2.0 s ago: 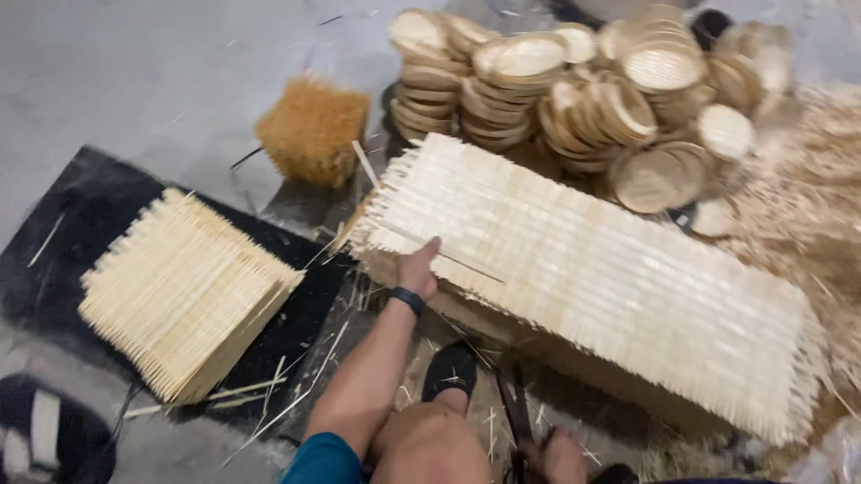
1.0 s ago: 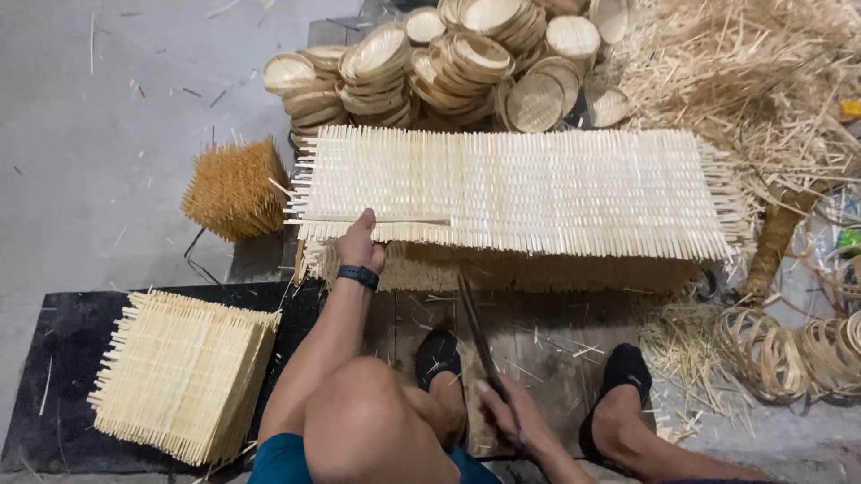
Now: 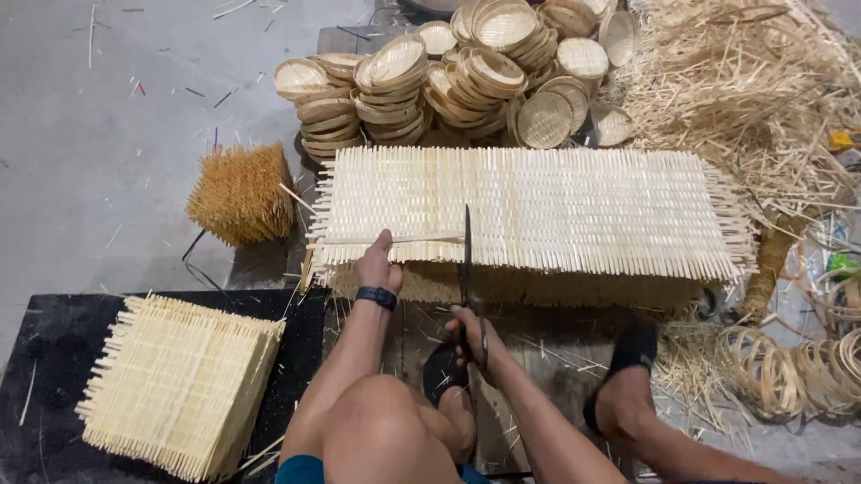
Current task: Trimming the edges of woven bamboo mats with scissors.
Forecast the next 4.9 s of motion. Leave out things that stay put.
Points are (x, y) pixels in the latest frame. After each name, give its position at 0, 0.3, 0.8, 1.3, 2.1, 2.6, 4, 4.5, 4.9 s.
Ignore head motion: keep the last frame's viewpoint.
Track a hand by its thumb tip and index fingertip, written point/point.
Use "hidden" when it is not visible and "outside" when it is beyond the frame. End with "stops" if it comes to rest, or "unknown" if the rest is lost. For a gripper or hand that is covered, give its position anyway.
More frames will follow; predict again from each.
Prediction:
large black scissors: (467, 298) (468, 304) (465, 304) (462, 292) (466, 262) (480, 243) (473, 212) (482, 208) (442, 252)
thin bamboo measuring stick: (393, 239) (393, 241) (393, 246) (395, 250) (395, 257) (393, 256) (400, 249) (343, 243) (349, 265)
woven bamboo mat: (531, 212) (539, 209) (545, 206) (562, 205) (568, 210) (556, 212) (619, 212) stops
square woven bamboo piece: hidden hidden hidden hidden hidden hidden (404, 215) (345, 186) (322, 216)
left hand: (387, 231)/(388, 234) (387, 235)/(387, 239) (407, 245)/(409, 241) (404, 246)/(401, 247) (419, 248)/(428, 245) (420, 244)/(423, 245) (420, 238)/(422, 237) (383, 244)/(385, 244) (335, 296)/(331, 284)
right hand: (458, 309)/(451, 331) (454, 316)/(456, 337) (450, 316)/(452, 340) (450, 310)/(450, 329) (457, 294)/(459, 307) (472, 263)/(470, 283) (465, 224)/(459, 238) (446, 250)/(456, 237) (438, 272)/(435, 254)

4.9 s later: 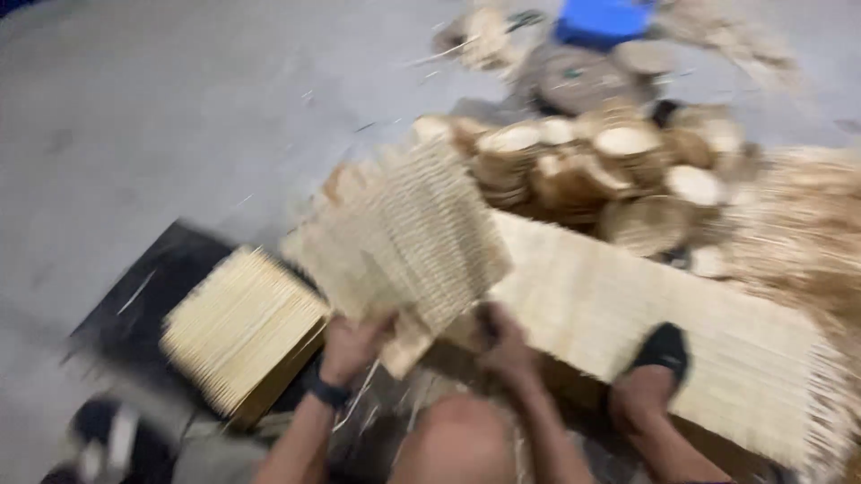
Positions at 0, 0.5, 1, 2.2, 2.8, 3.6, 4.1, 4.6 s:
large black scissors: (484, 317) (589, 318) (624, 313) outside (616, 354) (503, 328) outside (508, 419)
thin bamboo measuring stick: (401, 298) (534, 256) (568, 262) outside (604, 325) (450, 324) (474, 317) (476, 321)
woven bamboo mat: (659, 336) (659, 336) (659, 336) (686, 275) (518, 307) (531, 330) (528, 317) (529, 318)
square woven bamboo piece: (401, 249) (192, 330) (217, 341) stops
left hand: (380, 320)/(379, 309) (180, 367)/(164, 361) (216, 379)/(160, 386) (605, 247)/(612, 216) (406, 302)/(402, 294) (427, 323)/(404, 307) (427, 299)/(418, 287) (421, 304)/(411, 290)
right hand: (474, 334)/(478, 317) (546, 330)/(547, 328) (569, 332)/(574, 330) outside (625, 370)/(611, 369) (515, 359)/(520, 355) outside (494, 423)/(483, 446)

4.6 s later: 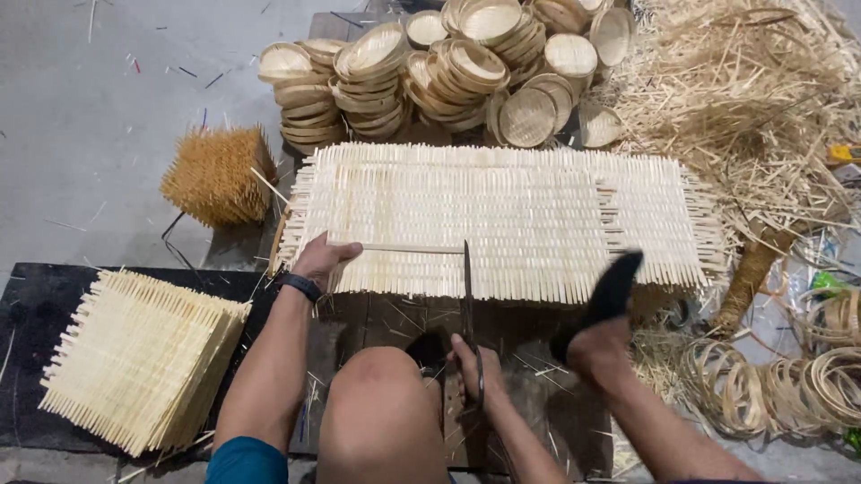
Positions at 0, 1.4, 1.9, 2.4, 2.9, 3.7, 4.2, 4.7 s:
large black scissors: (470, 329) (473, 296) (472, 281) (480, 252) (482, 252) (486, 227) (481, 333) (473, 330)
thin bamboo measuring stick: (401, 249) (423, 237) (423, 237) (423, 237) (423, 237) (423, 237) (343, 216) (479, 213)
woven bamboo mat: (471, 229) (494, 220) (510, 222) (526, 216) (544, 216) (619, 239) stops
square woven bamboo piece: hidden hidden hidden hidden hidden (416, 235) (365, 211) (499, 226)
left hand: (357, 247)/(346, 235) (432, 268)/(435, 266) (434, 270)/(439, 266) (439, 266)/(448, 262) (443, 267)/(450, 264) (439, 269)/(448, 265) (396, 268)/(400, 259) (485, 285)/(486, 277)
right hand: (456, 337)/(453, 360) (460, 315)/(462, 334) (459, 309)/(460, 319) (480, 281)/(474, 299) (476, 273)/(473, 284) (476, 255)/(480, 270) (484, 369)/(509, 358) (569, 286)/(544, 268)

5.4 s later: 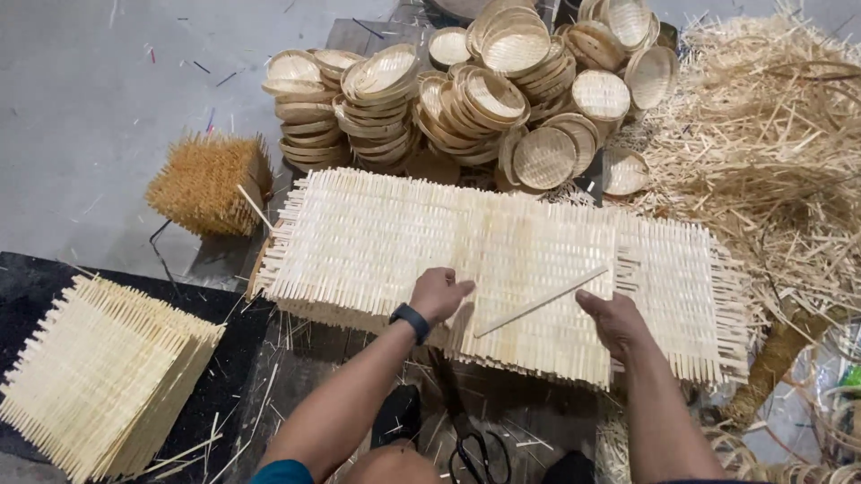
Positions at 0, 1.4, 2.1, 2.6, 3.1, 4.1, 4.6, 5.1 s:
thin bamboo measuring stick: (541, 301) hidden hidden (631, 366) (635, 362) (589, 345) (573, 339) (367, 233)
square woven bamboo piece: (541, 289) (59, 365) (106, 361) stops
long woven bamboo mat: (424, 255) (424, 255) (424, 255) (492, 272) (503, 258) (433, 273) (415, 263) (393, 265)
left hand: (468, 280)/(454, 284) (134, 382)/(135, 379) (194, 359)/(208, 358) (322, 255)/(298, 255) (317, 177)/(321, 172) (321, 291)/(301, 288) (328, 277)/(297, 270) (290, 262)/(321, 244)

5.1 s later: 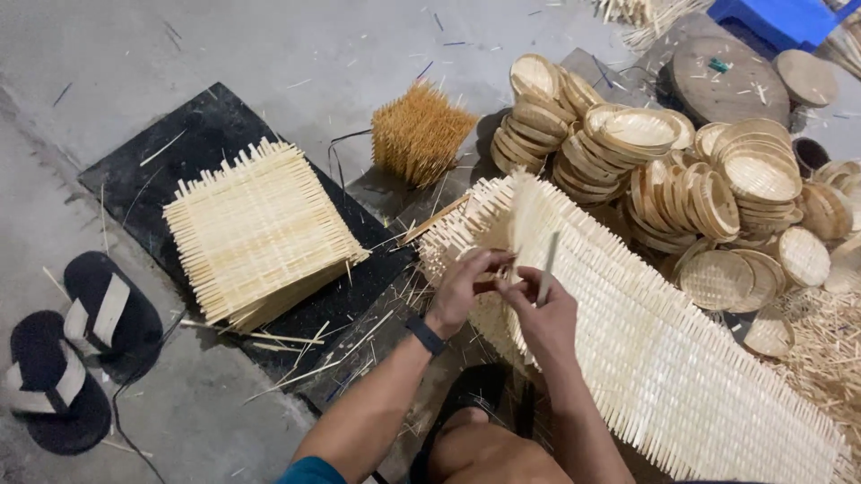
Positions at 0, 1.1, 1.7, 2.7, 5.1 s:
thin bamboo measuring stick: (548, 269) (606, 286) (515, 262) (570, 415) hidden
long woven bamboo mat: (639, 343) (643, 352) (629, 336) (634, 347) (615, 327)
left hand: (483, 255)/(508, 254) (509, 287)/(513, 262) (447, 278)/(431, 262) (451, 280)/(450, 256) (468, 258)/(430, 245)
right hand: (504, 292)/(521, 279) (564, 282)/(550, 279) (492, 272)/(485, 277) (540, 411)/(529, 414) unknown

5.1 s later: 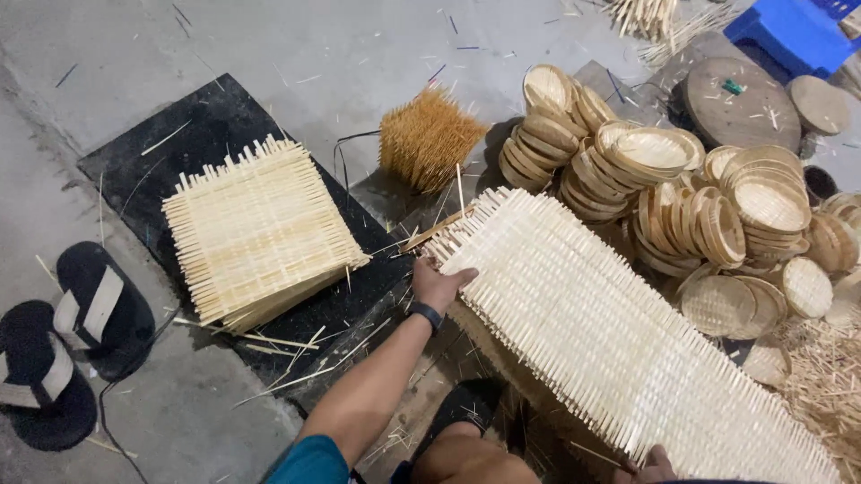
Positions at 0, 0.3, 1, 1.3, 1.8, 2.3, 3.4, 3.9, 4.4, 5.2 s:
large black scissors: (517, 430) (517, 430) (517, 430) (517, 430) (502, 459) (490, 480) outside outside outside (523, 455)
thin bamboo measuring stick: hidden hidden outside (550, 339) (451, 280) (472, 303) (740, 308) (564, 292) (499, 321) (492, 323)
long woven bamboo mat: (619, 350) (613, 360) (618, 394) (612, 377) (598, 362) (605, 382) (855, 402) (724, 379) (638, 393) (637, 393)
left hand: (472, 273)/(434, 257) (464, 279)/(452, 269) (464, 286)/(461, 276) (471, 281)/(474, 278) (465, 291)/(468, 290) (471, 284)/(469, 285) (742, 285)/(725, 263) (561, 285)/(551, 273) (496, 310)/(484, 305) (482, 313)/(478, 309)

